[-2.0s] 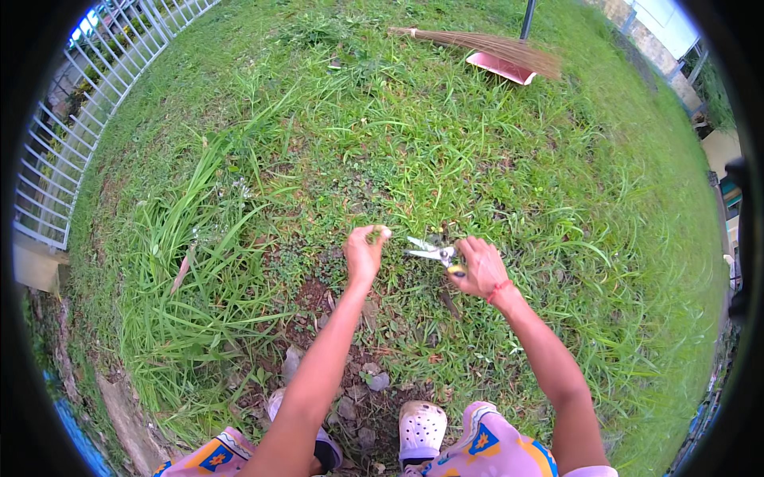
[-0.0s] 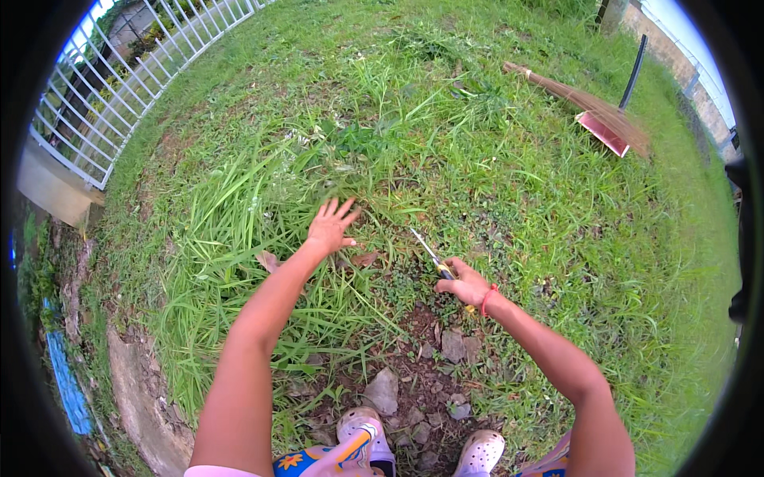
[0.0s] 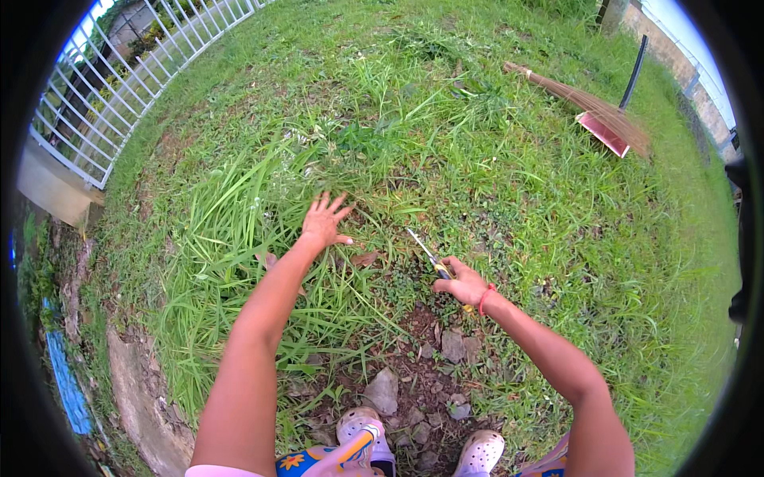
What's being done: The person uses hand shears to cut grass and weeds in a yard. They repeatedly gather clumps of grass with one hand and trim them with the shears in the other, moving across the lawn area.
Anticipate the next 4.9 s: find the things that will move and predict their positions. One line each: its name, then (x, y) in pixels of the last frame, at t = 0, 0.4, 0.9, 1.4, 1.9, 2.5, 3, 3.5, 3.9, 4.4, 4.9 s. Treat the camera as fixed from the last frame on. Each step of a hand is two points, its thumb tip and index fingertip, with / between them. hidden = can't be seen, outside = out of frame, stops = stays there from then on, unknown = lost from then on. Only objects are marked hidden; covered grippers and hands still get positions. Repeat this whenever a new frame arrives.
yellow-handled garden shears: (436, 264) (430, 247) (398, 234) (399, 217) (397, 215) (378, 230) (352, 226) (369, 241) (353, 218) (451, 254) (450, 237)
pile of long cut grass: (253, 244) (235, 248) (239, 243) stops
thin weed sprig: hidden hidden hidden (361, 195) (338, 175) (330, 160) (309, 144) (301, 161) (294, 164) hidden hidden
left hand: (347, 243)/(352, 205) (264, 233)/(244, 196) (383, 231)/(375, 223) (370, 202)/(362, 203) (350, 185)/(348, 193) (333, 176)/(333, 181) (286, 151)/(277, 150) (270, 182)/(265, 172) (305, 196)/(302, 185) (446, 226)/(451, 209) (448, 203)/(448, 201)
right hand: (434, 286)/(443, 267) (427, 270)/(447, 245) (405, 258)/(421, 236) (402, 238)/(418, 216) (397, 234)/(414, 212) (379, 249)/(397, 230) (358, 241)/(370, 230) (369, 247)/(358, 259) (347, 217)/(346, 229) (456, 262)/(430, 264) (451, 243)/(439, 252)

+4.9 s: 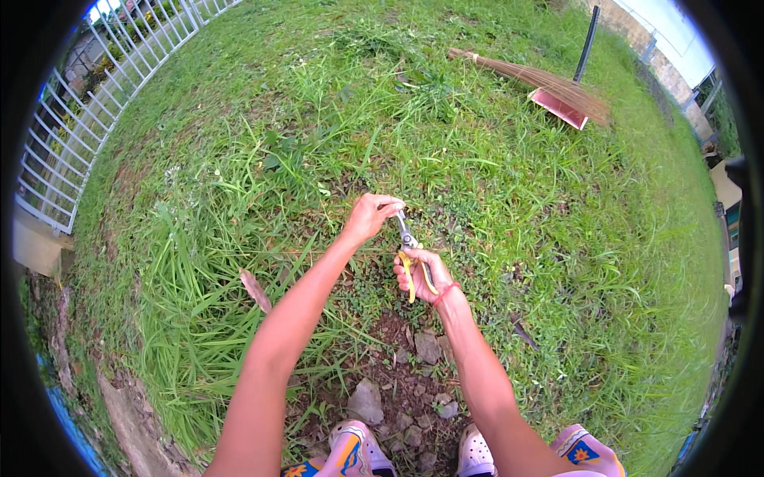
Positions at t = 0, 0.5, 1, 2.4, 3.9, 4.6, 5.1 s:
yellow-handled garden shears: (407, 242) (401, 219) (363, 236) (416, 240) (375, 207) (355, 187) (327, 200)
left hand: (400, 207)/(401, 204) (387, 184)/(392, 186) (369, 207)/(367, 203) (345, 173)/(342, 177) (333, 195)/(326, 193) (303, 194)/(297, 194) (279, 193)/(278, 192)
right hand: (409, 248)/(398, 259) (401, 225)/(392, 237) (365, 237)/(351, 248) (404, 245)/(411, 258) (389, 223)/(390, 197) (372, 206)/(367, 175) (344, 211)/(340, 187)

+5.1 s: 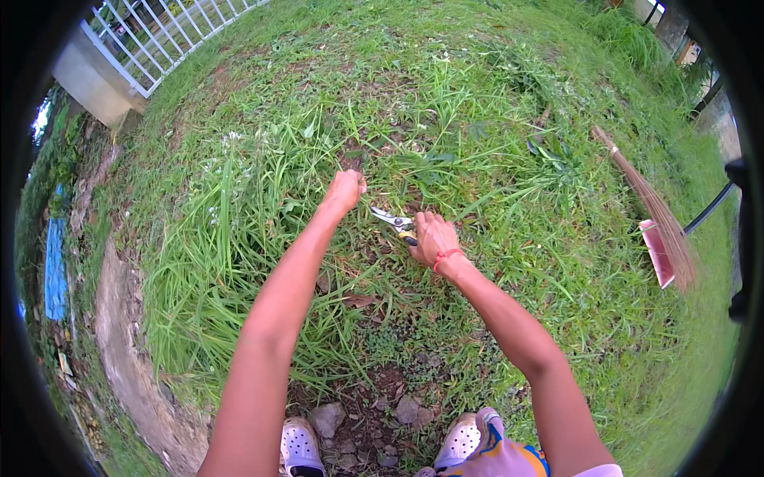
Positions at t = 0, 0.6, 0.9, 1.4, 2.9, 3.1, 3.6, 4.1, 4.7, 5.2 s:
yellow-handled garden shears: (402, 224) (403, 216) (424, 227) (449, 287) (516, 278) (520, 285) (526, 271) (521, 284) (498, 275) (474, 263)
pile of long cut grass: (233, 233) (231, 236) (219, 238) (269, 205) stops
left hand: (359, 190)/(359, 187) (328, 225)/(340, 221) (209, 262)/(218, 251) (284, 244)/(283, 230) (512, 257)/(513, 246) (514, 240)/(511, 231) (541, 223)/(529, 212) (474, 241)/(457, 226) (506, 229)/(488, 239) (443, 194)/(442, 187)
right hand: (413, 245)/(421, 219) (413, 238)/(421, 213) (433, 249)/(442, 218) (446, 311)/(461, 279) (518, 280)/(503, 289) (526, 288)/(502, 292) (533, 261)/(517, 268) (521, 305)/(535, 287) (494, 292)/(513, 282) (466, 282)/(491, 268)

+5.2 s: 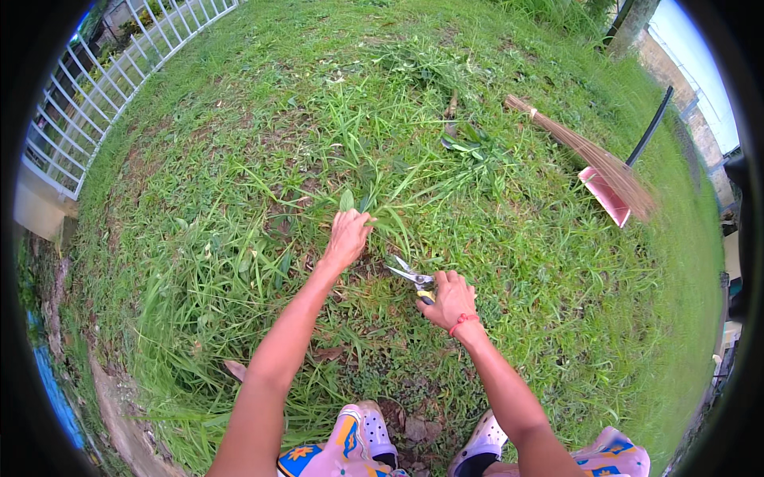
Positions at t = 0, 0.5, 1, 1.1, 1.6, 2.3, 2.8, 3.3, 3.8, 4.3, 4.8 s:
yellow-handled garden shears: (423, 281) (425, 278) (442, 259) (441, 259) (444, 261) (422, 259) (428, 232) (494, 262) (464, 251) (462, 217) (443, 214)
broad-leaved weed with grass blades: (356, 209) (324, 209) (208, 227) stops
bunch of long grass stalks: hidden hidden hidden hidden hidden hidden hidden (445, 196) (445, 192) (435, 173) (450, 174)
left hand: (371, 226)/(369, 219) (332, 188)/(329, 191) (173, 193)/(167, 190) (228, 173)/(220, 176) (441, 245)/(435, 240) (410, 223)/(409, 217) (424, 217)/(424, 210) (469, 224)/(448, 216) (469, 217)/(464, 223) (436, 208)/(419, 193) (446, 196)/(440, 196)
right hand: (422, 302)/(441, 280) (428, 298)/(446, 282) (443, 281)/(459, 257) (443, 281)/(459, 257) (448, 280)/(459, 260) (426, 276)/(441, 259) (425, 250)/(442, 235) (492, 277)/(503, 258) (469, 266)/(478, 251) (466, 231)/(479, 216) (445, 225)/(452, 212)

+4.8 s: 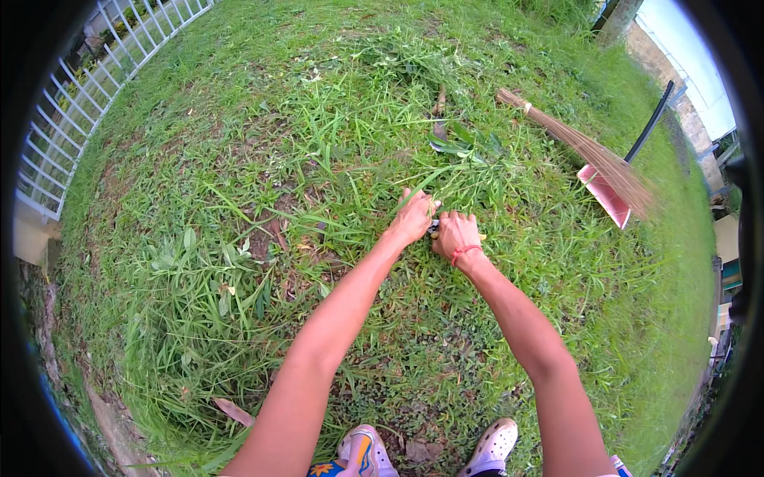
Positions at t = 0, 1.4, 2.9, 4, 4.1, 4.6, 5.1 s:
yellow-handled garden shears: (434, 225) (411, 236) (396, 199) (384, 193) (372, 190) (372, 230) (308, 217)
bunch of long grass stalks: (442, 181) (360, 189) (336, 140) (352, 120) (358, 125) (305, 147) (328, 148)
left hand: (438, 205)/(431, 206) (347, 228)/(338, 235) (337, 172)/(326, 179) (352, 160)/(348, 164) (352, 164)/(348, 166) (299, 186)/(286, 190) (311, 182)/(313, 186)
right hand: (438, 238)/(445, 222) (414, 254)/(425, 231) (396, 212)/(410, 196) (387, 200)/(397, 191) (377, 201)/(386, 186) (369, 237)/(356, 241) (302, 222)/(295, 227)

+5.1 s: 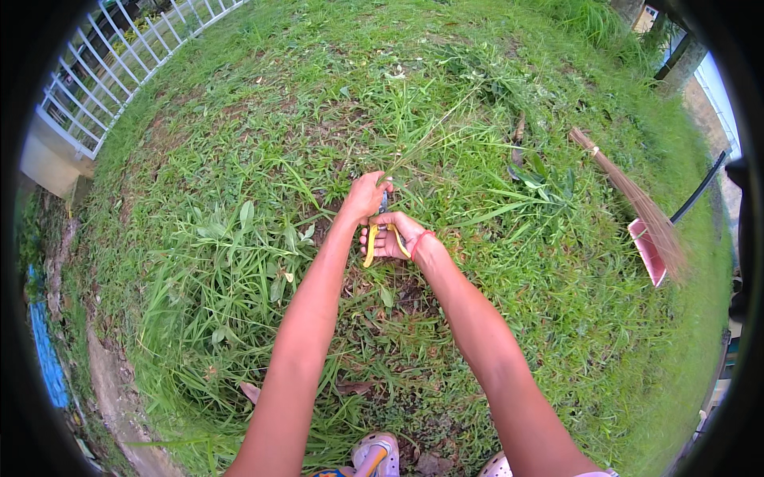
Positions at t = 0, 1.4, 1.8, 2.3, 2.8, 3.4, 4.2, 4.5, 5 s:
yellow-handled garden shears: (380, 217) (327, 230) (395, 263) (554, 310) (560, 346) (571, 298) (538, 405) (533, 362) (523, 379)
bunch of long grass stalks: (412, 151) (331, 170) (199, 188) hidden hidden hidden hidden hidden hidden
dark leafy weed clump: (540, 191) (540, 191) (540, 191) (540, 191) (550, 207) hidden hidden hidden hidden
left hand: (388, 182)/(388, 186) (329, 206)/(320, 201) (216, 206)/(205, 213) (522, 179)/(504, 153) (545, 227)/(541, 206) (203, 227)/(216, 173) (525, 362)/(540, 347) (555, 321)/(543, 327) (554, 307)/(547, 318)
right hand: (372, 221)/(363, 224) (317, 235)/(312, 247) (389, 271)/(373, 279) (550, 328)/(532, 308) (554, 363)/(542, 339) (558, 320)/(554, 305) (522, 418)/(545, 411) (520, 378)/(544, 372) (507, 393)/(530, 383)

